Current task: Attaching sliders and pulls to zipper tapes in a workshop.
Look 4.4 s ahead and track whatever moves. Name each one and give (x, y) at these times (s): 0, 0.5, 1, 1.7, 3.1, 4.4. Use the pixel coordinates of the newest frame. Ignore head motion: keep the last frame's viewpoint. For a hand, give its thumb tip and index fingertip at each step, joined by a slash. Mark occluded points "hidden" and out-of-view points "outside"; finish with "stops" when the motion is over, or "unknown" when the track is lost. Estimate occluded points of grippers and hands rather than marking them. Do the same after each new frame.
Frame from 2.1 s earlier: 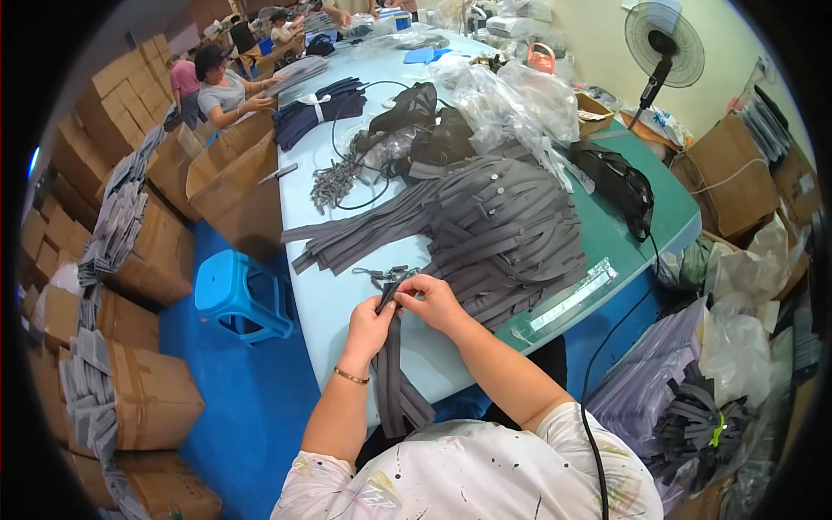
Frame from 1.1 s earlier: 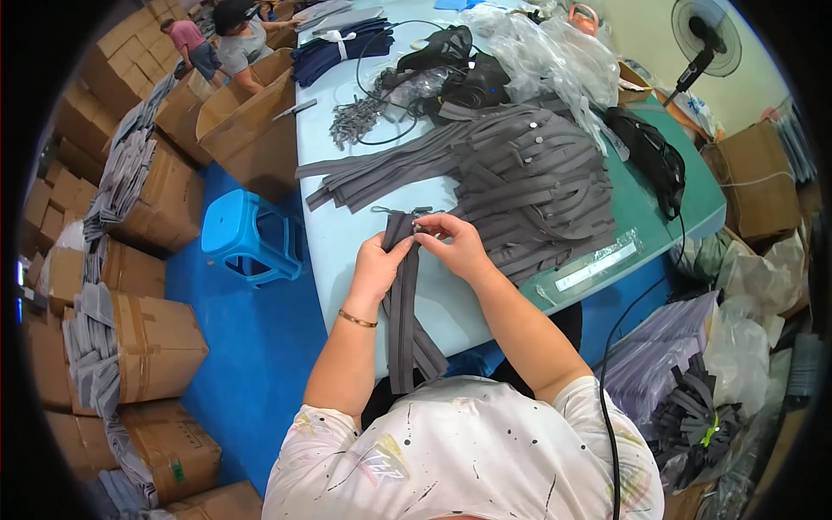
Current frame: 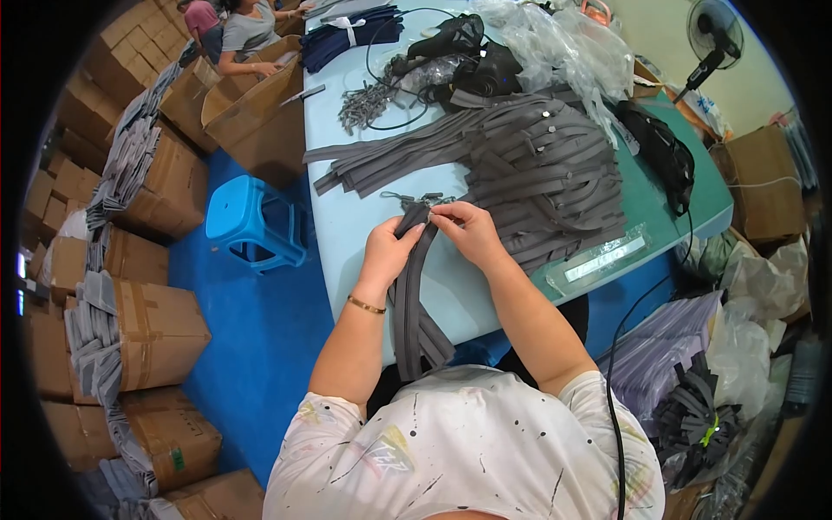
right hand: (435, 221)/(433, 211) (436, 217)/(436, 192) (434, 216)/(433, 201) (430, 223)/(433, 218) (432, 222)/(426, 209) (430, 222)/(430, 215)

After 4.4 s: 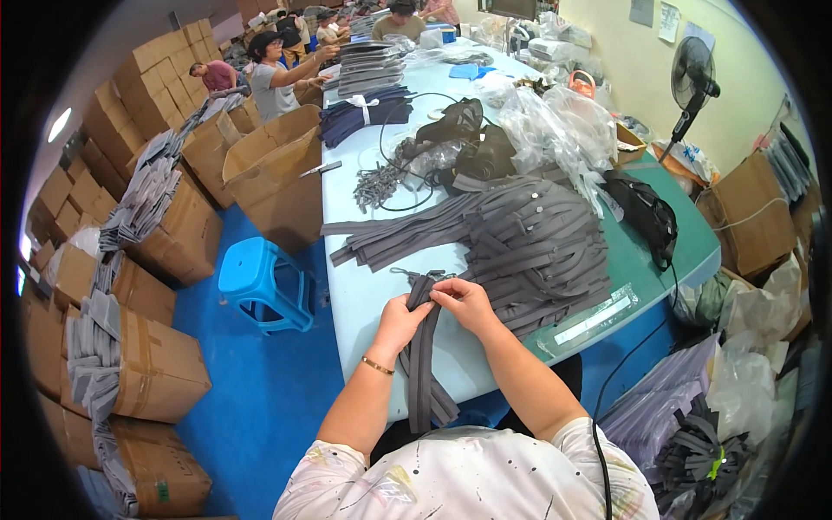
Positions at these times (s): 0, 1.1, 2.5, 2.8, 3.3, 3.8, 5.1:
small bunch of grey zipper tapes: (437, 390) (434, 393) (432, 393) (432, 395) (432, 393) (432, 393) (418, 349)
left hand: (431, 304)/(430, 301) (430, 304)/(430, 306) (432, 306)/(433, 309) (431, 310)/(433, 311) (431, 306)/(432, 303) (430, 307)/(430, 305) (409, 280)/(422, 281)
right hand: (434, 296)/(434, 290) (435, 297)/(437, 292) (436, 301)/(439, 296) (437, 306)/(440, 299) (437, 301)/(437, 295) (436, 298)/(439, 290) (572, 220)/(581, 213)

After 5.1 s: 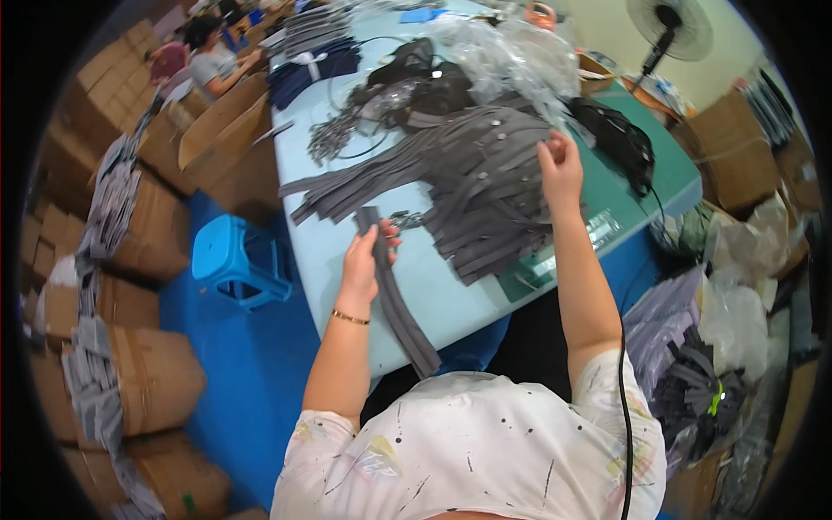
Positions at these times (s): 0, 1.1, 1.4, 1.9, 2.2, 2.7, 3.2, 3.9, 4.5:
small bunch of grey zipper tapes: (391, 296) (390, 315) (387, 324) (386, 299) (395, 310) (401, 302) (420, 285) (394, 296) (391, 302)
metal zipper slider with pull: hidden hidden hidden hidden (421, 216) hidden hidden (393, 218) hidden
left hand: (372, 225)/(386, 225) (411, 247)/(401, 241) (394, 244)/(397, 234) (354, 228)/(357, 227) (407, 259)/(408, 254) (400, 231)/(400, 229) (412, 222)/(405, 218) (393, 229)/(395, 228) (397, 237)/(394, 232)
right hand: (539, 145)/(549, 137) (424, 244)/(416, 223) (416, 234)/(410, 220) (425, 217)/(421, 208) (426, 214)/(420, 208) (417, 210)/(414, 206) (418, 199)/(411, 191) (404, 220)/(395, 213) (408, 227)/(398, 223)

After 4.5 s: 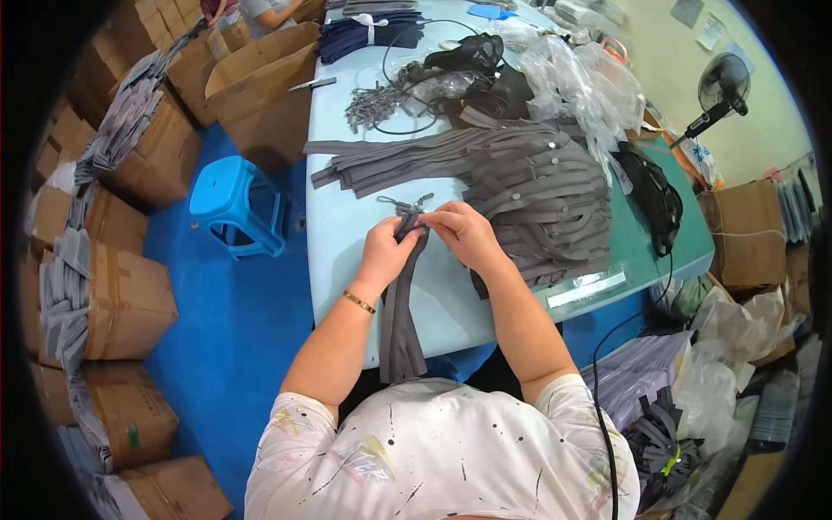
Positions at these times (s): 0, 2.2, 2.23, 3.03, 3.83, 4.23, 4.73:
small bunch of grey zipper tapes: (397, 299) (413, 293) (413, 292) (398, 295) (405, 291) stops

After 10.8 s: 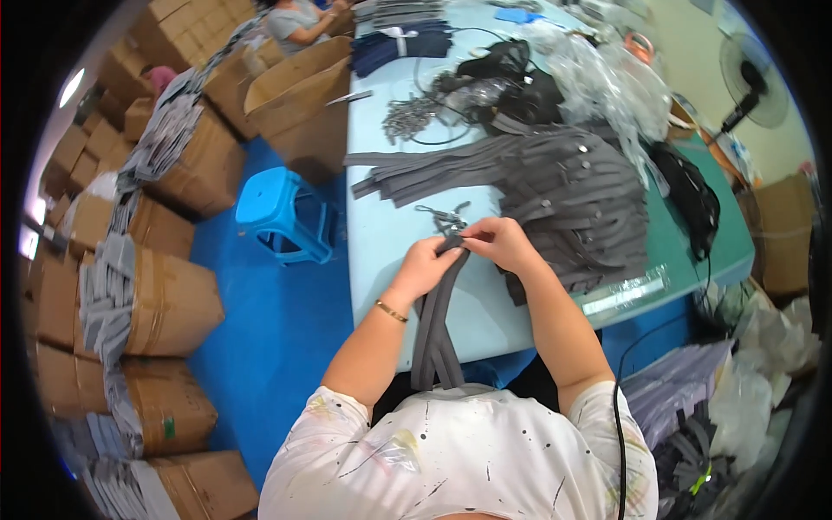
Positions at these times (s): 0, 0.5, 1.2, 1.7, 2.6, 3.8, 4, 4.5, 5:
left hand: (459, 252)/(461, 249) (455, 250)/(458, 247) (456, 247)/(455, 242) (453, 242)/(453, 239) (453, 243)/(455, 242) (449, 239)/(448, 229) (451, 240)/(449, 231) stops

